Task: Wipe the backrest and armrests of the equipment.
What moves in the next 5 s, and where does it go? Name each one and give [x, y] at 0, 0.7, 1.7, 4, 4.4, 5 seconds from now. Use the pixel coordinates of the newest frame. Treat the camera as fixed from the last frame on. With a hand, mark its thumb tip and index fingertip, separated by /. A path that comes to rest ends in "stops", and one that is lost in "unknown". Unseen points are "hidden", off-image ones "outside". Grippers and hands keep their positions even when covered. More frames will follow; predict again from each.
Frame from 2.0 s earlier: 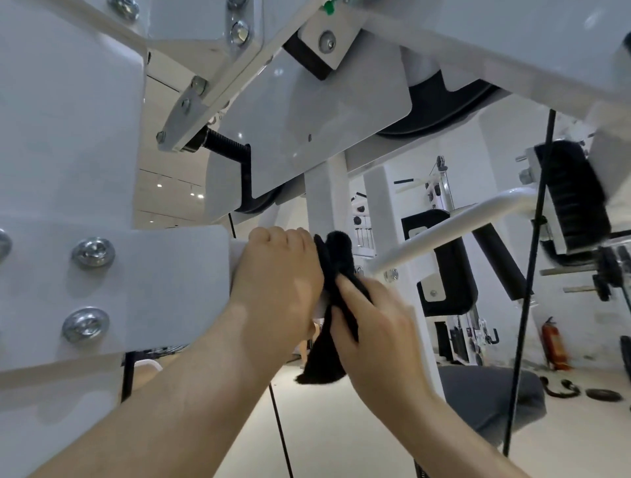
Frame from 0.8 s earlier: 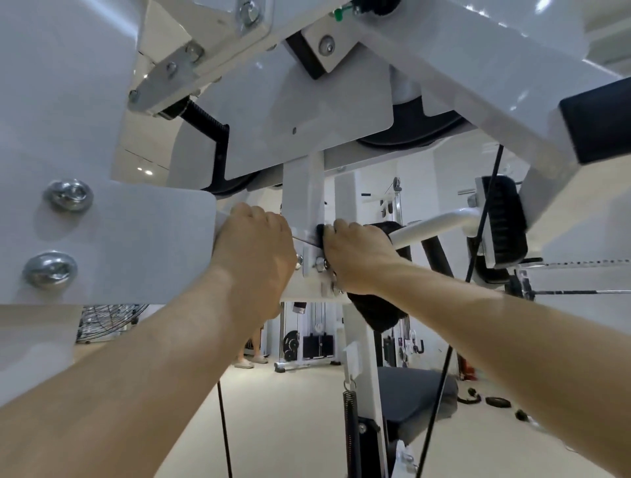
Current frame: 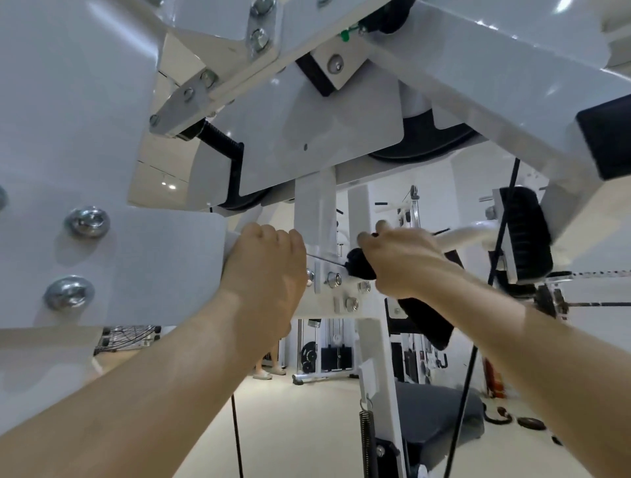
black cleaning cloth: [409, 291] [393, 296] [371, 297] hidden hidden hidden
left hand: [284, 298]/[295, 226] [313, 285]/[331, 240] [331, 281]/[335, 238] unknown
right hand: [375, 272]/[365, 247] [376, 266]/[373, 237] [356, 256]/[355, 227] unknown

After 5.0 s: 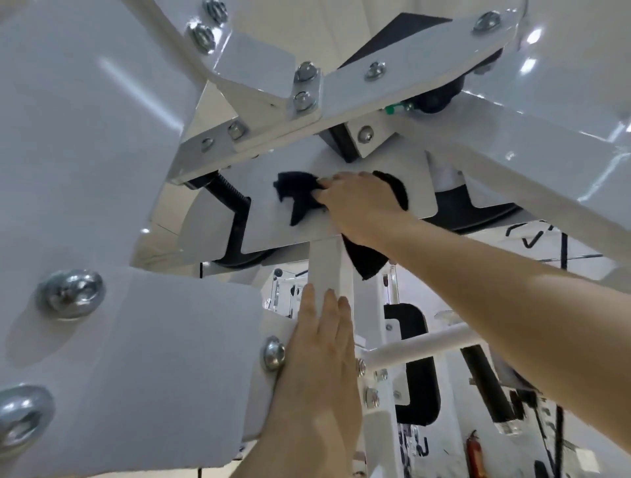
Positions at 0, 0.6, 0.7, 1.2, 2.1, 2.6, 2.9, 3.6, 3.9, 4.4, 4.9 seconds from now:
black cleaning cloth: hidden [368, 212] [373, 211] [335, 193] [374, 200] [370, 124] [327, 41] outside outside outside outside

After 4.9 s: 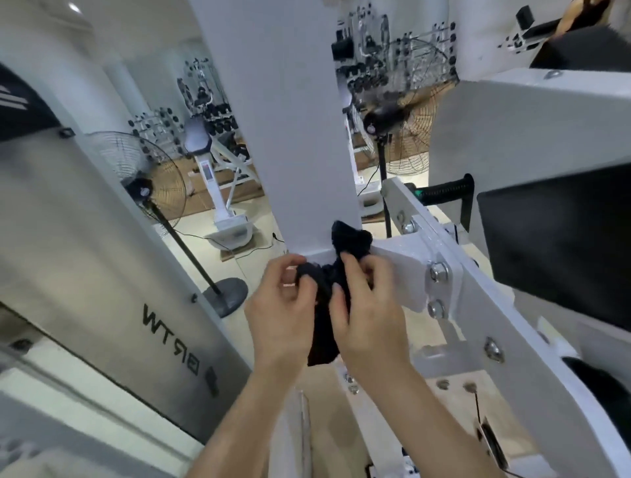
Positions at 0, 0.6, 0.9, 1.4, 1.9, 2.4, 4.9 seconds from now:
black cleaning cloth: [330, 286] [320, 274] [284, 227] [275, 160] outside outside hidden
left hand: [307, 278]/[313, 262] [299, 230]/[310, 222] [288, 209]/[286, 173] [292, 175]/[299, 149] outside unknown
right hand: [343, 282]/[348, 252] [342, 266]/[332, 254] [294, 279]/[295, 233] [296, 212]/[293, 192] [278, 86]/outside outside unknown

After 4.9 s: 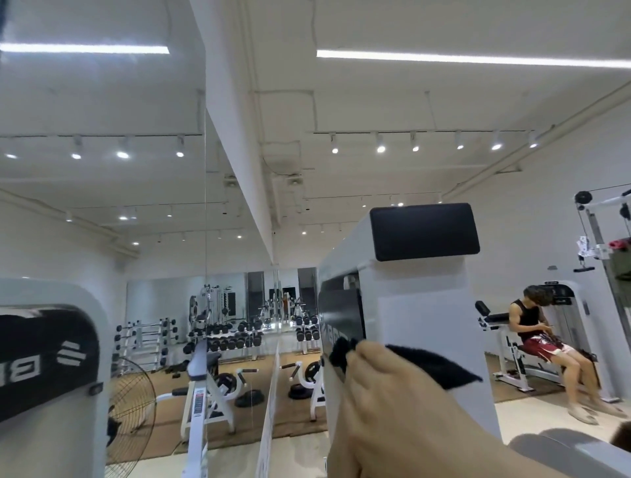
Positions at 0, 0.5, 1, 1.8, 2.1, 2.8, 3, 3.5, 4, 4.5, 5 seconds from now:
black cleaning cloth: hidden [396, 353] [398, 468] outside outside outside outside hidden hidden hidden hidden

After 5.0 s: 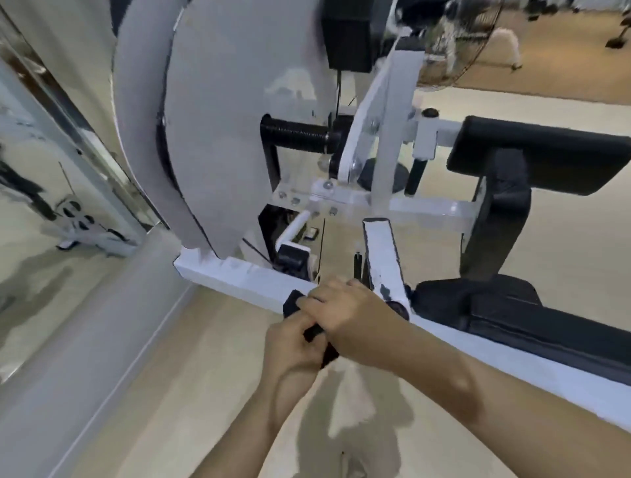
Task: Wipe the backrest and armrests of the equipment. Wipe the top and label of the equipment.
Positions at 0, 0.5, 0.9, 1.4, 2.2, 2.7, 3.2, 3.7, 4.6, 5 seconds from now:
black cleaning cloth: [314, 327] [407, 364] [496, 374] [538, 375] outside [480, 129] [441, 204] [403, 203] [400, 188] [417, 131]
left hand: [320, 334]/[333, 331] [424, 356]/[423, 345] [543, 390]/[540, 375] [562, 376]/[557, 357] outside [467, 168]/[483, 148] [455, 216]/[452, 217] [396, 200]/[399, 212] [394, 191]/[381, 183] [411, 127]/[412, 113]
right hand: [332, 321]/[312, 313] [439, 351]/[408, 349] [560, 401]/[503, 373] outside/[610, 358] outside [491, 108]/[493, 105] [445, 206]/[448, 198] [393, 197]/[394, 198] [394, 185]/[398, 187] [405, 130]/[406, 128]

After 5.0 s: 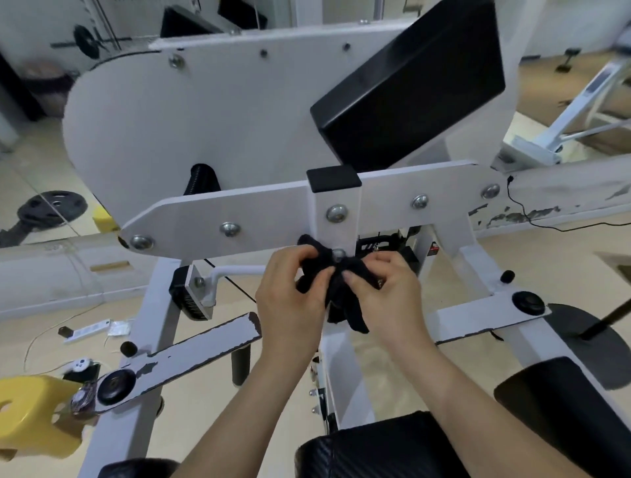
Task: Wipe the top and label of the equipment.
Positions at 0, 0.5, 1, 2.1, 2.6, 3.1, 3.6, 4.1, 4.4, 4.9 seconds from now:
black cleaning cloth: [340, 281] [354, 205] [345, 188] [230, 234] [280, 240] [214, 234] [197, 233] [159, 200] [126, 201] [163, 242]
left hand: [325, 268]/[320, 253] [324, 195]/[328, 183] [329, 188]/[324, 147] [172, 108]/[206, 90] [294, 215]/[269, 193] [215, 231]/[213, 181] [211, 266]/[174, 189] [111, 208]/[132, 210] [96, 204]/[87, 176] [153, 199]/[179, 200]
right hand: [345, 269]/[345, 269] [381, 196]/[373, 178] [353, 202]/[362, 159] [201, 204]/[191, 146] [289, 156]/[299, 183] [297, 157]/[295, 172] [301, 176]/[305, 188] [299, 172]/[303, 190] [297, 170]/[304, 187] [162, 271]/[155, 162]

